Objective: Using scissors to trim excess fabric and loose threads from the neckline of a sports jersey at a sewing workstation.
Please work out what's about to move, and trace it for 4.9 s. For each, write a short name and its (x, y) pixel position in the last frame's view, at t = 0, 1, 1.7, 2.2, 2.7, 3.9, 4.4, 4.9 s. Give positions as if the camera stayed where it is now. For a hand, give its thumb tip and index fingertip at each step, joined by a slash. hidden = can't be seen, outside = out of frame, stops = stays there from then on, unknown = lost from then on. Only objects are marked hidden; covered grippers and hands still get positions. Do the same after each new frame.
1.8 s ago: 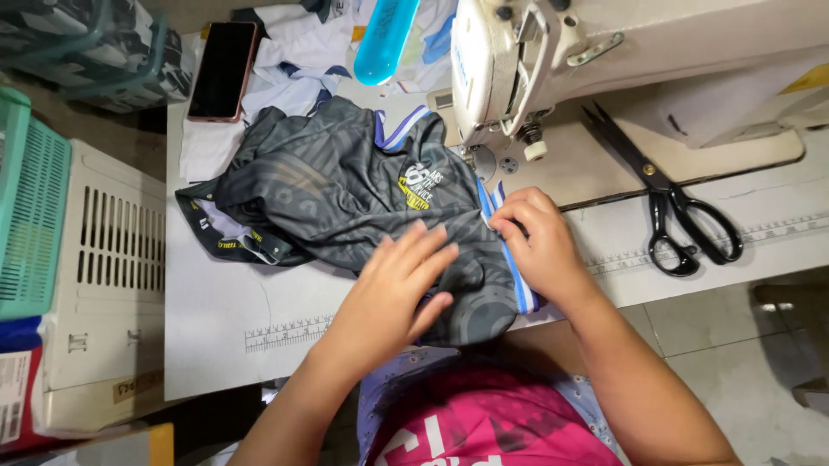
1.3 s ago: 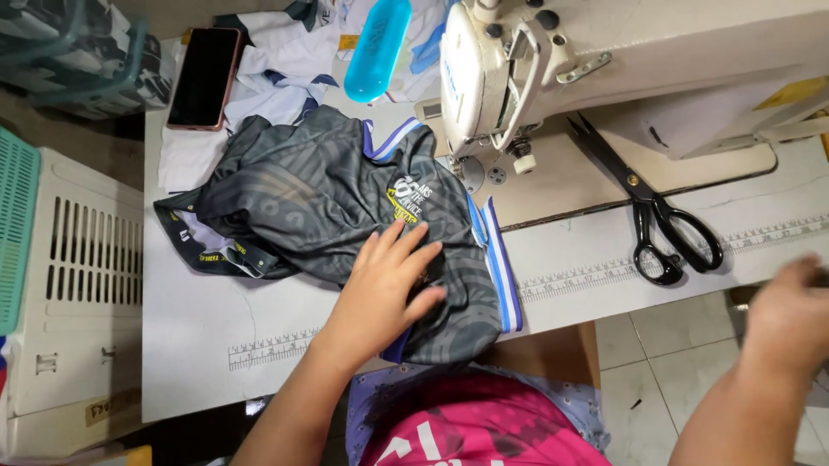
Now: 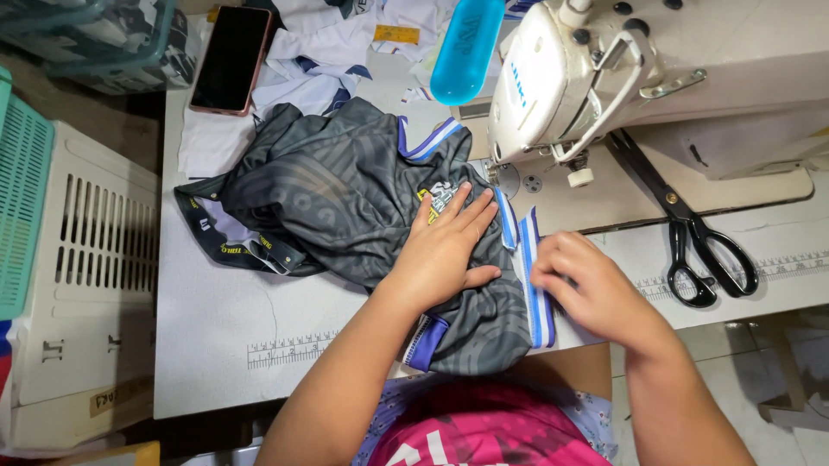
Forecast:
dark grey sports jersey with blue trim: (376, 220) (395, 229) (395, 229) (395, 229) (395, 229) (382, 226) stops
left hand: (496, 276)/(493, 208) (264, 68)/(211, 28) (273, 68)/(202, 19) (269, 97)/(190, 60) (202, 107)/(193, 82) (495, 252)/(492, 242) (495, 245)/(490, 240) (490, 248)/(489, 245)
right hand: (534, 275)/(536, 280) (592, 239)/(574, 232) (580, 241)/(561, 239) (575, 240)/(556, 237) (573, 240)/(556, 236) (540, 269)/(545, 254) (516, 268)/(527, 264) (534, 248)/(537, 234)

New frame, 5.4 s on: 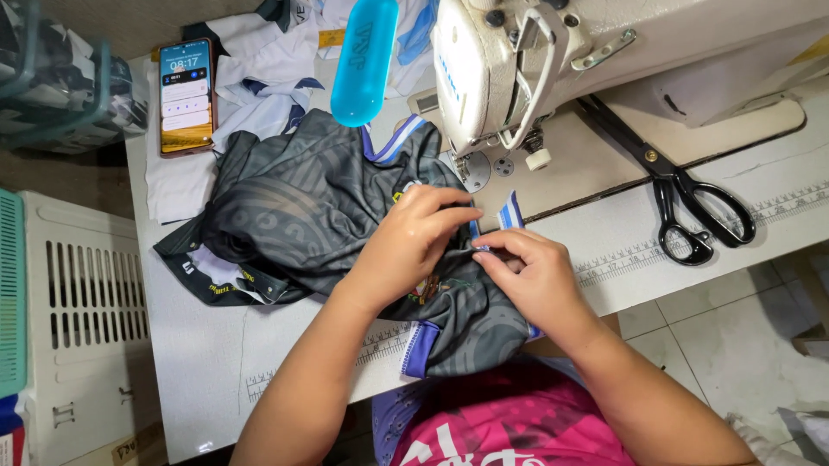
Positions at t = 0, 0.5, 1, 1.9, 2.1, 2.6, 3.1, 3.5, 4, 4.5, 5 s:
dark grey sports jersey with blue trim: (356, 233) (353, 231) (355, 225) (354, 242) (356, 243) (360, 240) (368, 245) (366, 247) (367, 244) stops
left hand: (455, 226)/(473, 221) (454, 211)/(452, 226) (443, 236)/(431, 230) (388, 295)/(360, 264) (365, 308)/(359, 303) (476, 325)/(483, 311) (480, 351)/(474, 350) (471, 337)/(469, 337) (468, 354)/(460, 357) (463, 340)/(459, 341) (467, 330)/(465, 333)
right hand: (482, 255)/(478, 243) (475, 271)/(468, 256) (450, 281)/(442, 271) (435, 202)/(406, 194) (523, 229)/(520, 235) (536, 313)/(533, 306) (483, 309)/(482, 302) (496, 344)/(478, 321) (496, 316)/(489, 312) (498, 316)/(480, 312) (503, 309)/(496, 312)

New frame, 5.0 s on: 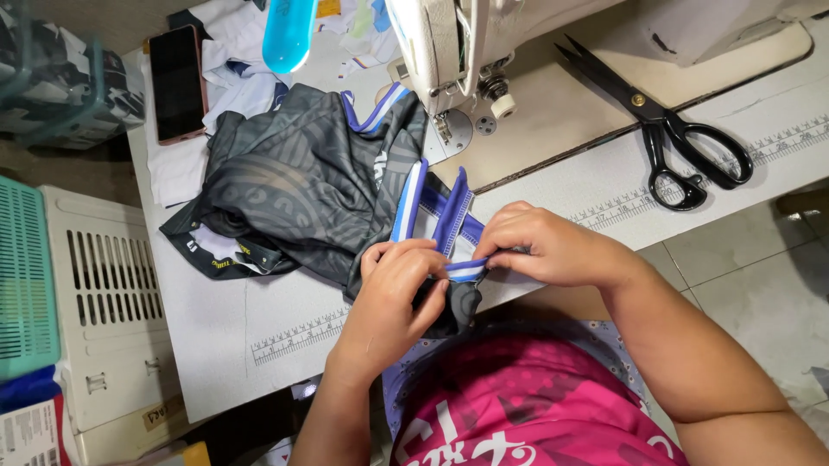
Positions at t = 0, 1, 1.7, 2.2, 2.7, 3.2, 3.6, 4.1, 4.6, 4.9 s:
left hand: (444, 282)/(442, 284) (468, 297)/(466, 287) (469, 291)/(465, 296) (469, 296)/(461, 287) (456, 286)/(456, 279) (452, 289)/(454, 279) (445, 284)/(450, 261) (449, 268)/(447, 265) (435, 271)/(439, 253) (423, 242)/(420, 223)
right hand: (483, 262)/(476, 266) (478, 283)/(476, 272) (477, 271)/(473, 268) (484, 290)/(483, 279) (480, 312)/(482, 284) (479, 294)/(486, 283) (478, 289)/(479, 282) (482, 280)/(470, 254) (491, 271)/(476, 233) (492, 271)/(480, 251)

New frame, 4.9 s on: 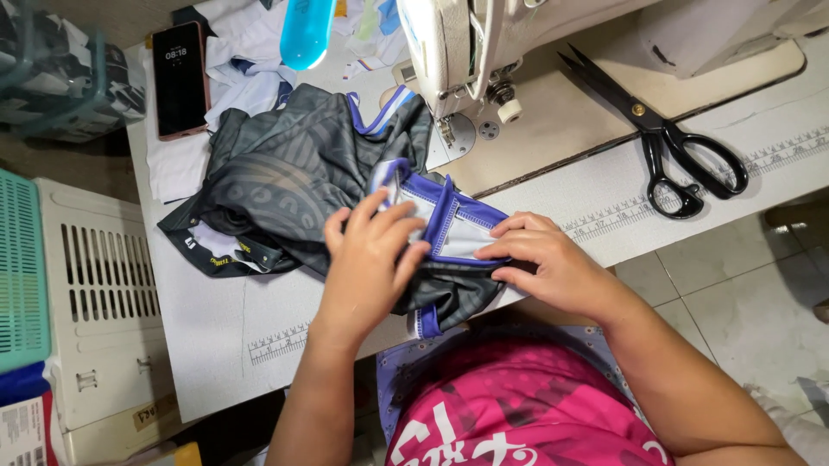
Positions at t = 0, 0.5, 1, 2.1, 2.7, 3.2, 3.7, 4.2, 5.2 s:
dark grey sports jersey with blue trim: (356, 201) (350, 209) (340, 211) (324, 219) (315, 224) (308, 232) (297, 236) (311, 236) (307, 238)
large black tailor's scissors: (650, 123) (650, 123) (650, 123) (648, 125) (593, 241) (459, 264) (458, 255) (449, 333) (449, 306)
left hand: (425, 245)/(422, 226) (351, 191)/(350, 173) (361, 179)/(369, 165) (363, 185)/(369, 184) (360, 183)/(364, 182) (360, 190)/(361, 195) (230, 247)/(247, 250) (367, 267)/(343, 255) (301, 356)/(294, 359)
right hand: (492, 276)/(481, 256) (487, 272)/(478, 250) (400, 197)/(406, 195) (671, 188)/(685, 145) (664, 308)/(626, 294) (551, 291)/(508, 309) (547, 297)/(518, 301) (550, 375)/(528, 373) (538, 357)/(528, 337)

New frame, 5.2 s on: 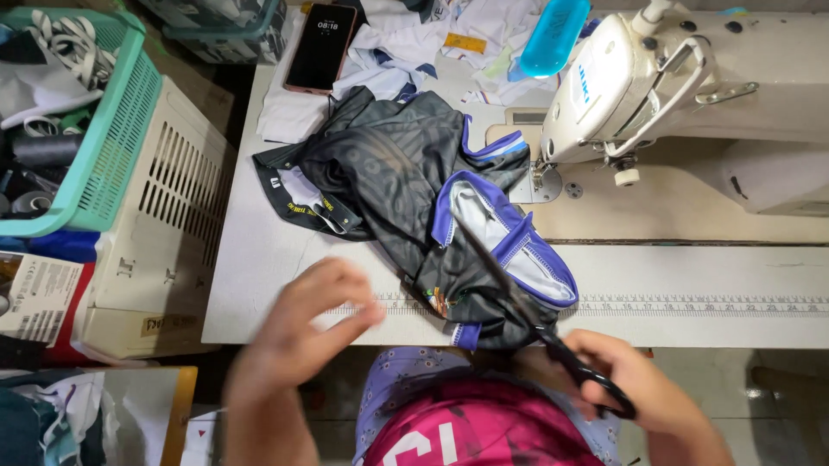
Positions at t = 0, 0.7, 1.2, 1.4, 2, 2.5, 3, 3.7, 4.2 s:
large black tailor's scissors: (528, 317) (562, 365) (572, 363) (559, 365) (655, 335) (706, 223) stops
left hand: (369, 314)/(362, 315) (434, 282)/(435, 281) (330, 272)/(331, 257) (444, 279)/(444, 270) (259, 249)/(185, 226) (463, 288)/(481, 265) (447, 244)/(462, 222) (454, 233)/(484, 211) (449, 233)/(442, 235)
right hand: (590, 393)/(567, 378) (588, 425)/(594, 412) (625, 447)/(610, 421) (587, 425)/(597, 413) (683, 414)/(675, 389) (705, 280)/(729, 256) (510, 299)/(512, 285) (470, 264)/(480, 255) (465, 271)/(459, 262)

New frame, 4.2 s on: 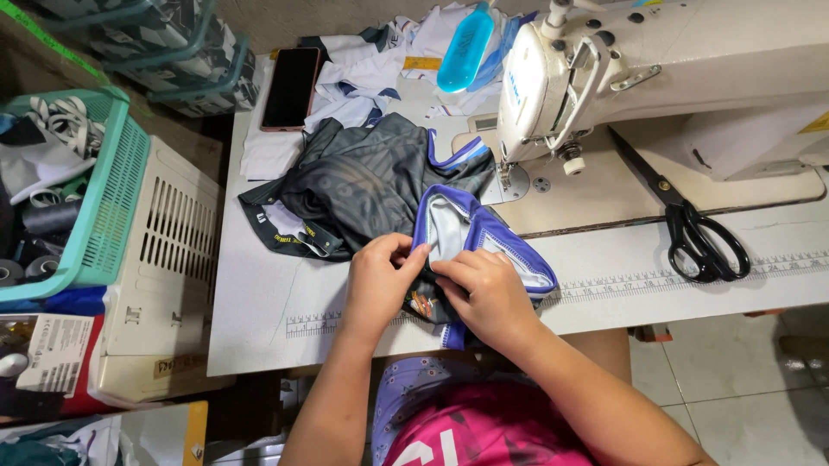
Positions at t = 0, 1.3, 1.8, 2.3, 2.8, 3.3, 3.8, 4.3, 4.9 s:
left hand: (422, 245)/(416, 247) (444, 275)/(421, 248) (423, 264)/(418, 248) (420, 265)/(418, 263) (415, 279)/(420, 260) (414, 269)/(412, 254) (406, 252)/(413, 233) (410, 250)/(403, 225) (403, 240)/(410, 233)
right hand: (442, 278)/(435, 271) (443, 249)/(437, 250) (450, 249)/(442, 241) (441, 260)/(442, 253) (436, 268)/(430, 261) (434, 274)/(421, 258) (442, 275)/(429, 241) (440, 285)/(435, 231) (474, 272)/(466, 264)

